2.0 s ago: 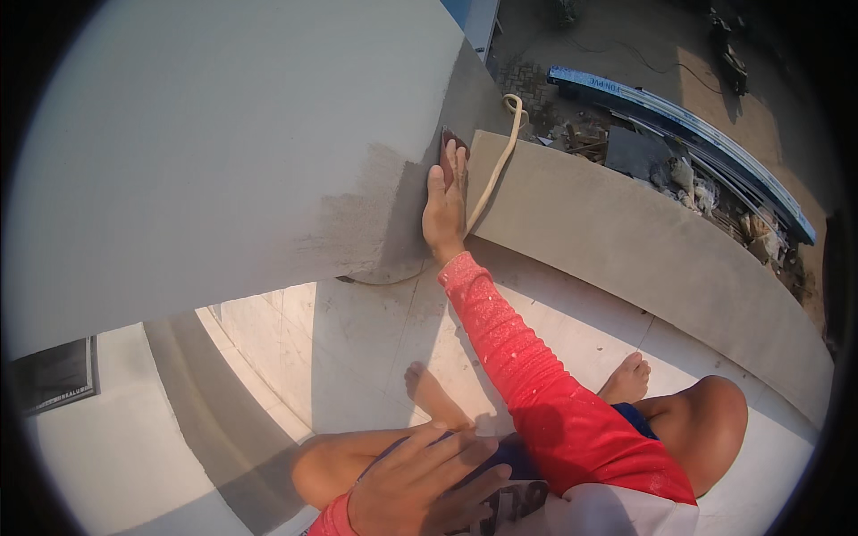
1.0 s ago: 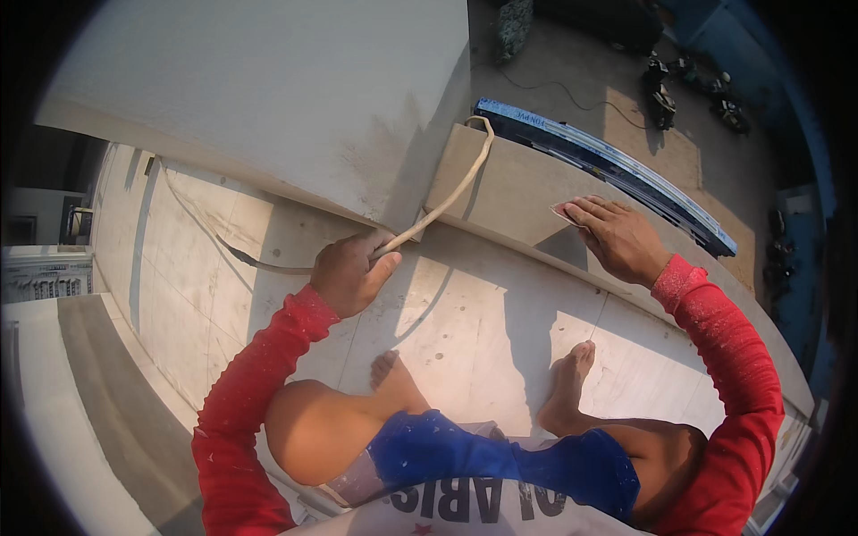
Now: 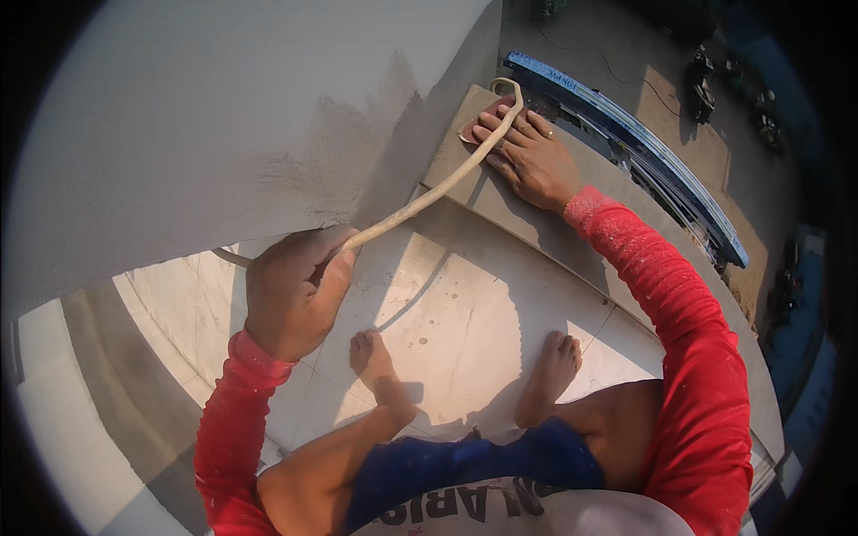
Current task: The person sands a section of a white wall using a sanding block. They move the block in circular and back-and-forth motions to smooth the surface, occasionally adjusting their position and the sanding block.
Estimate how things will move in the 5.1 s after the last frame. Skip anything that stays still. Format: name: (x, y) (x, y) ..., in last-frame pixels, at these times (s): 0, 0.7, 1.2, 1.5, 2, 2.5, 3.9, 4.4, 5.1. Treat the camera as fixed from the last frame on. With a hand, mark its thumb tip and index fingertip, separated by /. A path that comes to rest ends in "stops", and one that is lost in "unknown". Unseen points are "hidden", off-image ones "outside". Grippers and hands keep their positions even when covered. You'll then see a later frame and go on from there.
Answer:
reddish-brown sandpaper block: (491, 125) (486, 116) (464, 149) (453, 254) (498, 216) (465, 192) (353, 201) (250, 228) hidden
long cream electrical cable: (354, 243) (341, 260) (342, 259) (351, 252) (423, 244) (379, 266) (344, 266) stops
left hand: (348, 262)/(349, 243) (337, 267)/(336, 249) (335, 272)/(337, 250) (351, 265)/(352, 242) (429, 259)/(423, 235) (427, 205)/(441, 212) (329, 163)/(343, 166) (226, 225)/(242, 226) unknown
right hand: (493, 161)/(476, 127) (477, 156)/(463, 130) (466, 196)/(441, 176) (449, 302)/(427, 287) (495, 194)/(492, 192) (466, 174)/(468, 169) (360, 184)/(376, 174) (233, 220)/(247, 217) unknown

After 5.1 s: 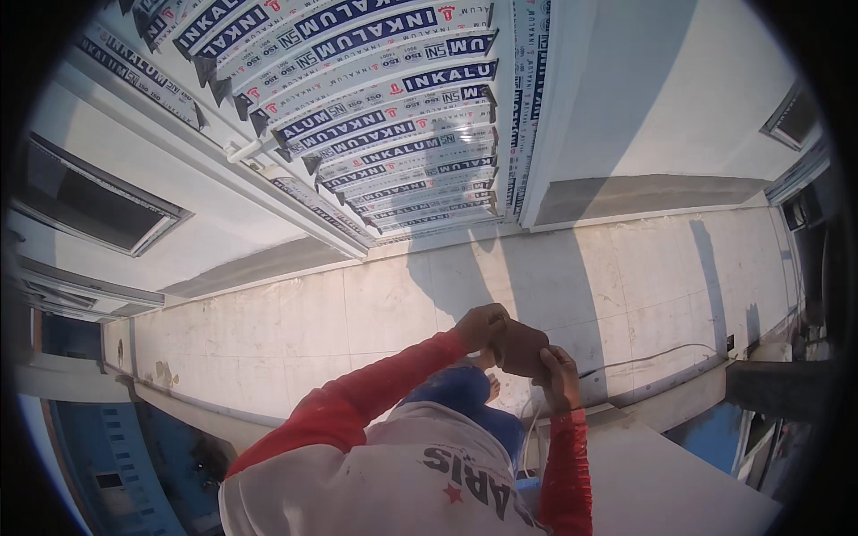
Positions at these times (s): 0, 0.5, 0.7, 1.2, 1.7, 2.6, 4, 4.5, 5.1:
reddish-brown sandpaper block: (523, 350) (330, 362) (260, 358) (221, 348) (242, 270) (172, 366) (118, 359) (108, 352) (99, 340)
left hand: (503, 324)/(507, 323) (310, 348)/(323, 352) (249, 362)/(258, 362) (209, 361)/(219, 359) (224, 407)/(229, 413) (168, 371)/(175, 370) (115, 362)/(119, 363) (106, 355)/(110, 355) (98, 340)/(100, 342)
right hand: (544, 351)/(537, 352) (328, 354)/(345, 355) (258, 348)/(274, 341) (215, 339)/(221, 330) (235, 266)/(241, 258) (154, 337)/(158, 339) (111, 350)/(114, 351) (108, 349)/(108, 350) (99, 338)/(99, 336)

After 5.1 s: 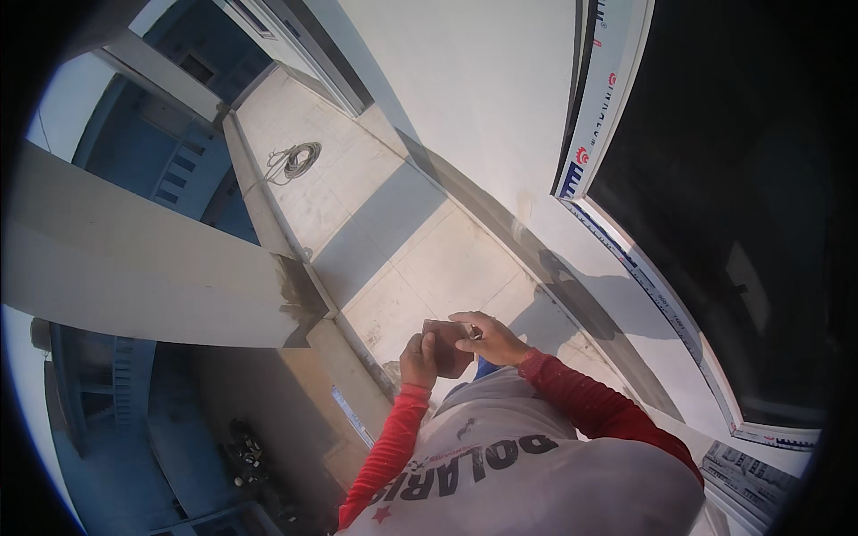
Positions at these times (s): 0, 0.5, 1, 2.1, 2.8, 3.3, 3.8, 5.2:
reddish-brown sandpaper block: (446, 347) (447, 222) (514, 297) (578, 317) (576, 317) (581, 322) (591, 332) (625, 371)
left hand: (430, 331)/(430, 342) (440, 200)/(440, 215) (530, 277)/(528, 282) (557, 321)/(558, 316) (565, 344)/(576, 334) (557, 346)/(565, 340) (556, 373)/(568, 378) (548, 343)/(555, 337)
right hand: (460, 344)/(453, 319) (454, 225)/(465, 226) (523, 307)/(533, 319) (569, 310)/(583, 321) (586, 321)/(589, 331) (585, 322)/(591, 327) (596, 334)/(602, 344) (631, 370)/(633, 380)

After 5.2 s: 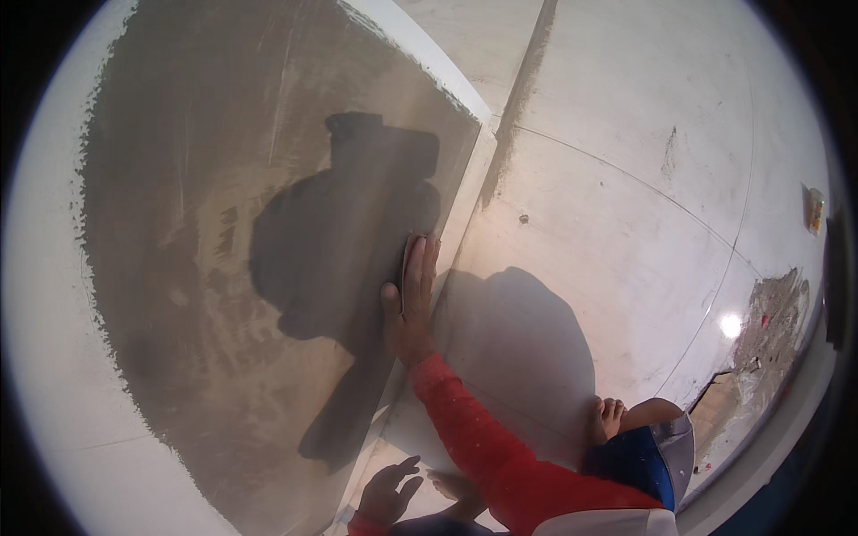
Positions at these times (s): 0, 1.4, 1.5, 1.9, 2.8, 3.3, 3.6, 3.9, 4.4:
reddish-brown sandpaper block: (409, 268) (406, 205) (329, 397) (415, 162) (411, 122) (299, 192) (235, 397) (139, 53) (160, 7)
left hand: (418, 483)/(410, 462) (399, 513)/(394, 499) (405, 506)/(401, 490) (403, 515)/(400, 503) (384, 509)/(377, 498) (428, 488)/(418, 481) (441, 495)/(435, 478) (440, 498)/(438, 478) (434, 480)/(427, 454)
right hand: (396, 254)/(434, 211) (368, 248)/(415, 192) (302, 413)/(314, 362) (350, 245)/(398, 192) (363, 160)/(423, 108) (274, 258)/(297, 165) (225, 401)/(203, 357) (127, 251)/(145, 97) (126, 173)/(171, 23)

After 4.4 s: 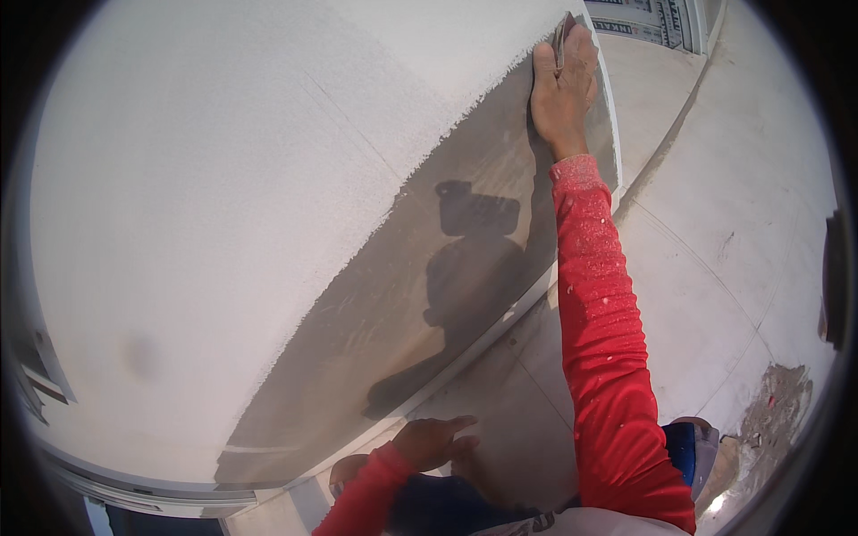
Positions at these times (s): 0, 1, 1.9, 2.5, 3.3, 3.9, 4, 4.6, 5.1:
reddish-brown sandpaper block: (564, 43) (378, 253) (400, 220) (409, 205) (447, 173) (397, 214) (473, 112) (569, 49) (591, 42)
left hand: (477, 442)/(473, 423) (463, 414)/(464, 406) (466, 425)/(459, 406) (474, 434)/(472, 413) (479, 442)/(475, 418) (480, 461)/(485, 439) (487, 454)/(491, 429) (493, 466)/(504, 442) (492, 432)/(491, 406)
right hand: (498, 78)/(548, 45) (357, 271)/(387, 204) (368, 222)/(409, 156) (369, 223)/(393, 155) (397, 191)/(445, 129) (343, 253)/(366, 182) (432, 126)/(477, 69) (499, 79)/(548, 41) (543, 54)/(579, 33)

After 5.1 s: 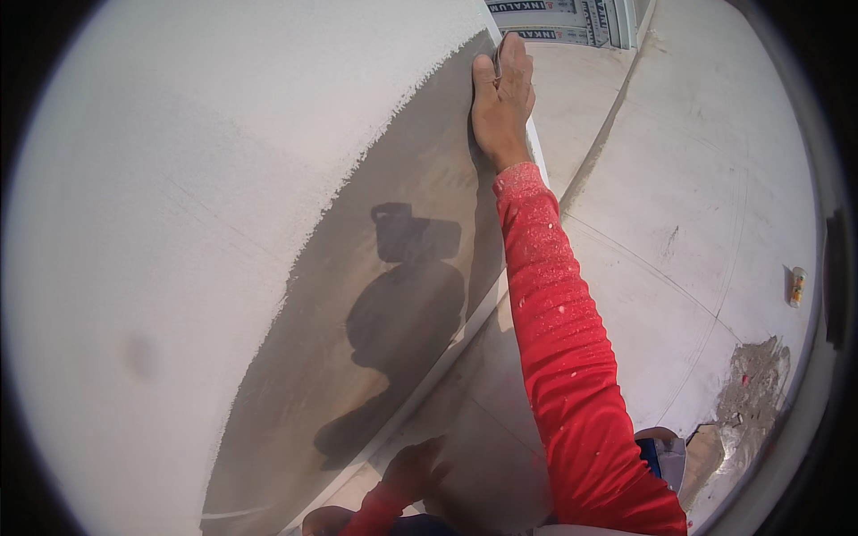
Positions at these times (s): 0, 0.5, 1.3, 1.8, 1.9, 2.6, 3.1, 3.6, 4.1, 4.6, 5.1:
reddish-brown sandpaper block: (501, 59) (497, 77) (256, 381) (308, 324) (331, 237) (498, 124) (502, 173) (523, 198) (531, 221) (543, 211) (539, 239)
left hand: (451, 469)/(445, 444) (465, 488)/(466, 461) (450, 491)/(449, 472) (425, 473)/(421, 449) (423, 479)/(421, 454) (452, 502)/(451, 477) (433, 493)/(427, 471) (443, 507)/(436, 485) (384, 487)/(375, 472) (426, 522)/(415, 499) (414, 535)/(404, 503)
right hand: (447, 81)/(489, 50) (382, 146)/(418, 83) (254, 381)/(226, 352) (290, 332)/(291, 273) (304, 262)/(322, 185) (361, 218)/(399, 165) (457, 197)/(495, 168) (485, 217)/(515, 200) (499, 234)/(524, 222) (513, 234)/(527, 222) (508, 251)/(523, 242)

